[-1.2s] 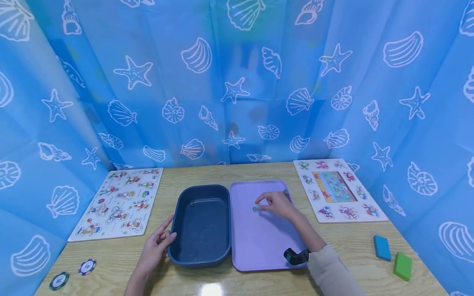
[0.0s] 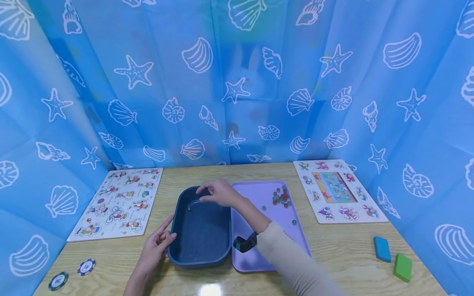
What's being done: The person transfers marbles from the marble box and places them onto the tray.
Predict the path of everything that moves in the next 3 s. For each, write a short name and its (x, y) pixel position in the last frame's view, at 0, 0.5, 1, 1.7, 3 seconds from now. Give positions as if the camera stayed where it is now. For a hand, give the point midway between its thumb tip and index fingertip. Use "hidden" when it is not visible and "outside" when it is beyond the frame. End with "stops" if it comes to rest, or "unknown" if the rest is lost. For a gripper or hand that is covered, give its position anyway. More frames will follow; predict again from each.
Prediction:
green glass marble: (190, 209) (190, 209) (192, 211) (227, 193) (265, 210)
right hand: (204, 194) (194, 203) (196, 208) (230, 192) (271, 200)

